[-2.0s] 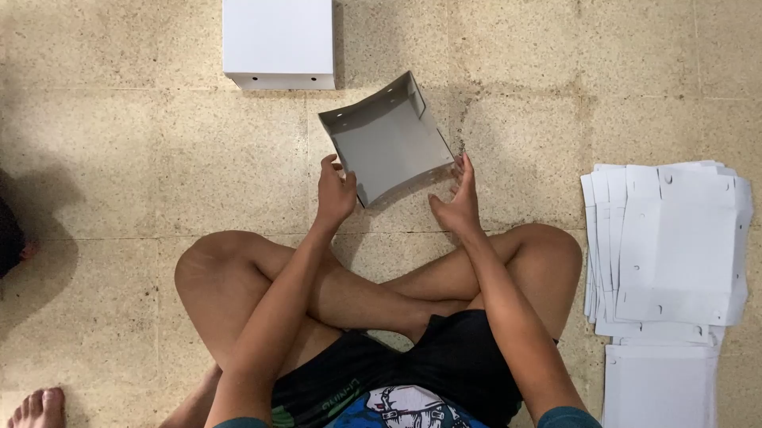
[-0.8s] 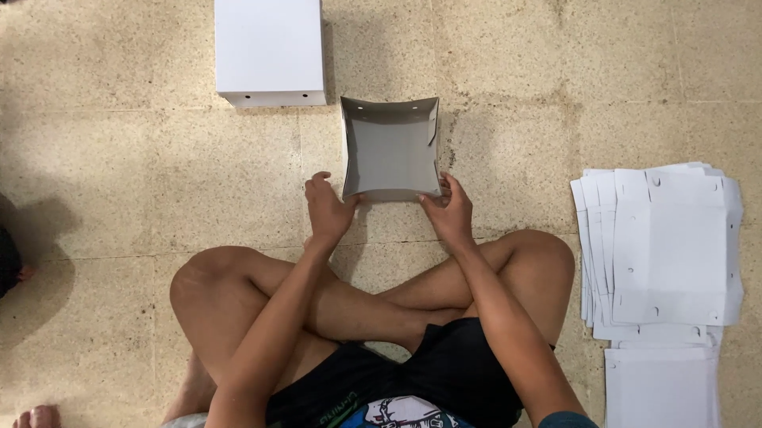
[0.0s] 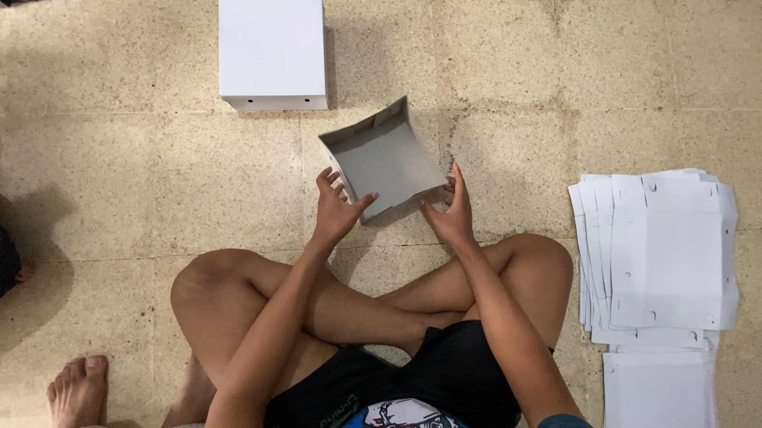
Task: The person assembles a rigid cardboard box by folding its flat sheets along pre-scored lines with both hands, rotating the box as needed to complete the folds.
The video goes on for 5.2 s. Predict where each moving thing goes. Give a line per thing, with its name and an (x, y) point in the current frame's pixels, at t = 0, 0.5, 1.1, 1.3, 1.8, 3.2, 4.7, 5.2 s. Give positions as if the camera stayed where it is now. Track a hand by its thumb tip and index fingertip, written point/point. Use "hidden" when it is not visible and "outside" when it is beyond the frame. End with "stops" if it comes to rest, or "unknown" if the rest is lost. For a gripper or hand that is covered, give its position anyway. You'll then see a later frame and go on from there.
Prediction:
deep open cardboard box base: (382, 160) (386, 162) (387, 151) (385, 162) (382, 161) (289, 155) hidden hidden
grey and white cardboard lid sheet: (657, 392) (657, 392) (657, 392) (657, 392) (657, 392) (657, 392) (657, 392) (670, 407)
left hand: (376, 194)/(330, 171) (363, 207)/(353, 185) (353, 190)/(314, 175) (345, 183)/(303, 173) (379, 200)/(340, 180) (345, 186)/(303, 168) (633, 376)/(677, 382) (630, 366)/(667, 380)
right hand: (422, 203)/(455, 166) (413, 206)/(429, 181) (432, 202)/(433, 183) (440, 205)/(430, 204) (417, 201)/(434, 169) (324, 215)/(330, 186) (639, 384)/(686, 381) (643, 382)/(680, 376)

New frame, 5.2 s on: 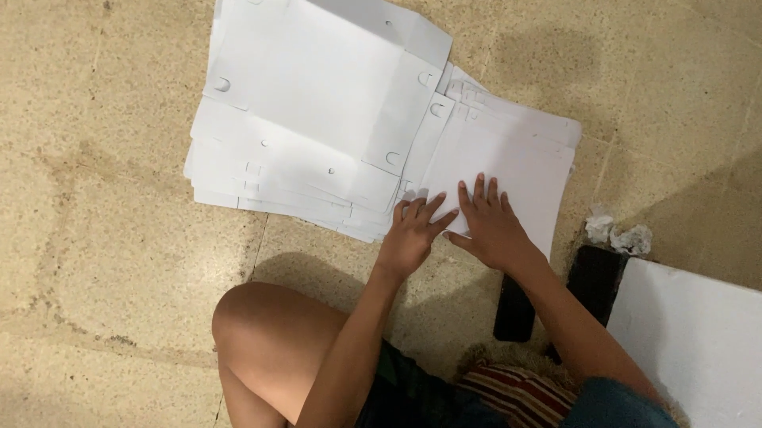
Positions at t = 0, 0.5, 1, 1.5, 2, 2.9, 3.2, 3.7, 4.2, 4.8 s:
grey and white cardboard lid sheet: (500, 176) (514, 186) (585, 15) (117, 286) (171, 326) (152, 330) (160, 310) (154, 310) (152, 310) (144, 314)
left hand: (431, 229)/(455, 210) (441, 231)/(404, 185) (257, 326)/(224, 290) outside (208, 389)/(171, 372) (230, 410)/(209, 401) (227, 405)/(174, 407) (204, 408)/(195, 394) (171, 416)/(155, 411) (191, 391)/(187, 399)
right hand: (446, 235)/(462, 185) (491, 223)/(486, 197) (543, 82)/(565, 45) (87, 359)/(77, 351) (183, 336)/(158, 296) (204, 329)/(161, 335) (212, 296)/(187, 285) (203, 300)/(201, 297) (208, 298)/(197, 293) (195, 345)/(184, 319)

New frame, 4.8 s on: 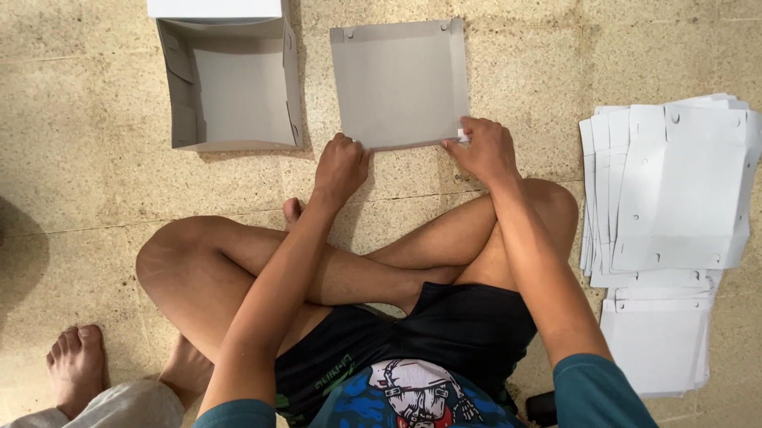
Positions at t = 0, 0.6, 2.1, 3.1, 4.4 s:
grey and white cardboard lid sheet: (399, 84) (400, 79) (396, 84) (398, 77) (414, 63)
left hand: (367, 155)/(354, 154) (379, 165)/(384, 135) (380, 144)/(360, 129) (398, 139)/(375, 134) (407, 165)/(416, 135)
right hand: (447, 145)/(460, 126) (435, 157)/(435, 124) (423, 143)/(454, 131) (430, 136)/(457, 125) (438, 135)/(433, 119)

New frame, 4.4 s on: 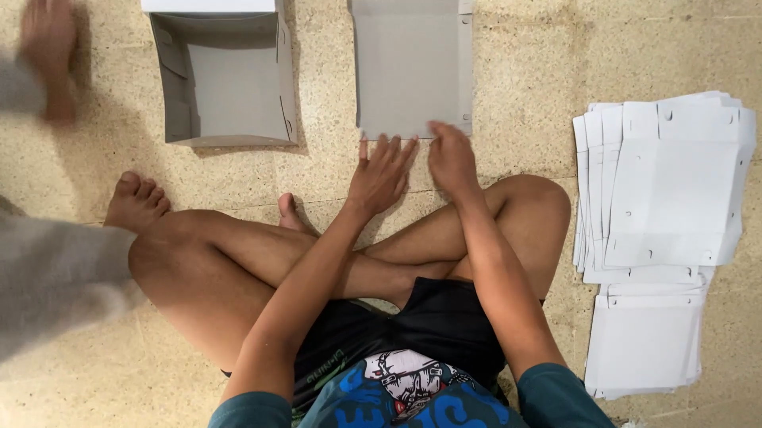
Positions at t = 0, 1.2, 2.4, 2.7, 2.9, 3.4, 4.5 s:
grey and white cardboard lid sheet: (412, 68) (400, 91) (401, 96) (400, 97) (398, 94) (389, 87) (386, 85)
left hand: (403, 171)/(412, 141) (348, 151)/(351, 140) (352, 169)/(356, 154) (359, 170)/(352, 149) (360, 171)/(368, 144) (360, 168)/(362, 139) (359, 168)/(360, 136)
right hand: (435, 142)/(430, 125) (404, 160)/(403, 155) (396, 158)/(383, 147) (395, 159)/(378, 145) (404, 162)/(388, 142) (451, 154)/(437, 138) (427, 158)/(428, 126)

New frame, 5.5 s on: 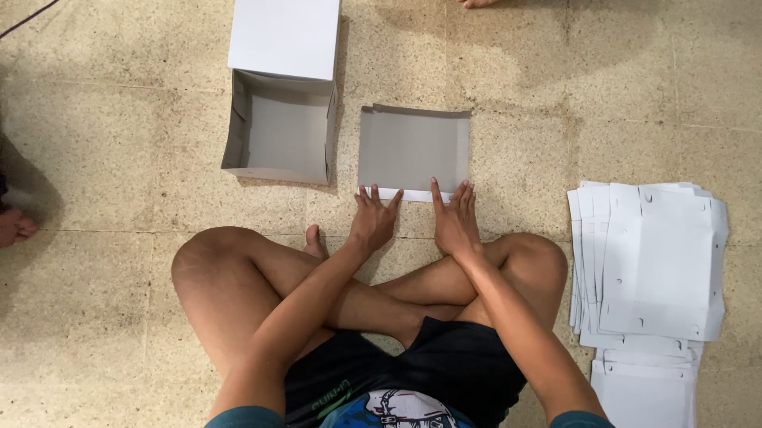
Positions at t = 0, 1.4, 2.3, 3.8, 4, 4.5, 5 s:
left hand: (386, 217)/(399, 190) (393, 205)/(395, 175) (390, 214)/(386, 202) (378, 194)/(365, 172) (371, 194)/(366, 175) (383, 194)/(367, 182) (377, 198)/(368, 184)
right hand: (444, 218)/(435, 180) (432, 220)/(429, 192) (462, 201)/(466, 189) (453, 193)/(455, 190) (455, 191)/(455, 186) (454, 189)/(456, 186) (453, 197)/(456, 185)

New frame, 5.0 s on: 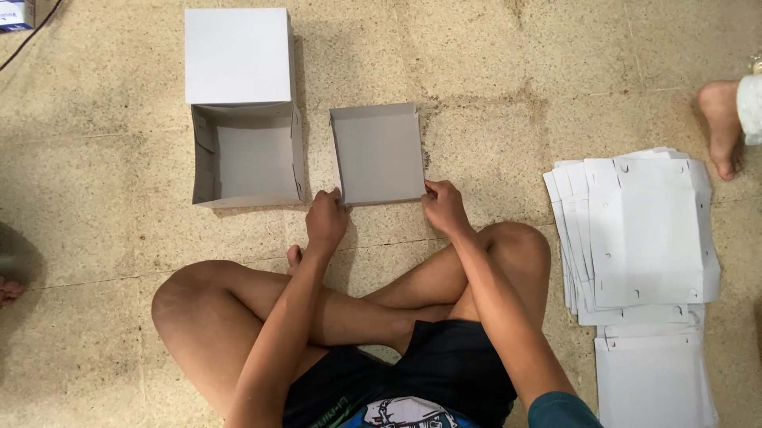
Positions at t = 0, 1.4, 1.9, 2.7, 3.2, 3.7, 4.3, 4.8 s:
grey and white cardboard lid sheet: (377, 153) (379, 153) (377, 154) (382, 157) (381, 151) (382, 167) (381, 178) (365, 177)
left hand: (348, 210)/(338, 197) (341, 203)/(335, 194) (342, 205)/(338, 200) (367, 224)/(365, 221) (350, 209)/(352, 202) (385, 229)/(390, 218) (378, 235)/(378, 228) (393, 238)/(389, 231)
right hand: (423, 197)/(425, 185) (420, 200)/(427, 185) (423, 196)/(427, 184) (437, 185)/(440, 175) (427, 190)/(434, 182) (418, 217)/(421, 218) (419, 215)/(419, 225) (405, 222)/(405, 219)

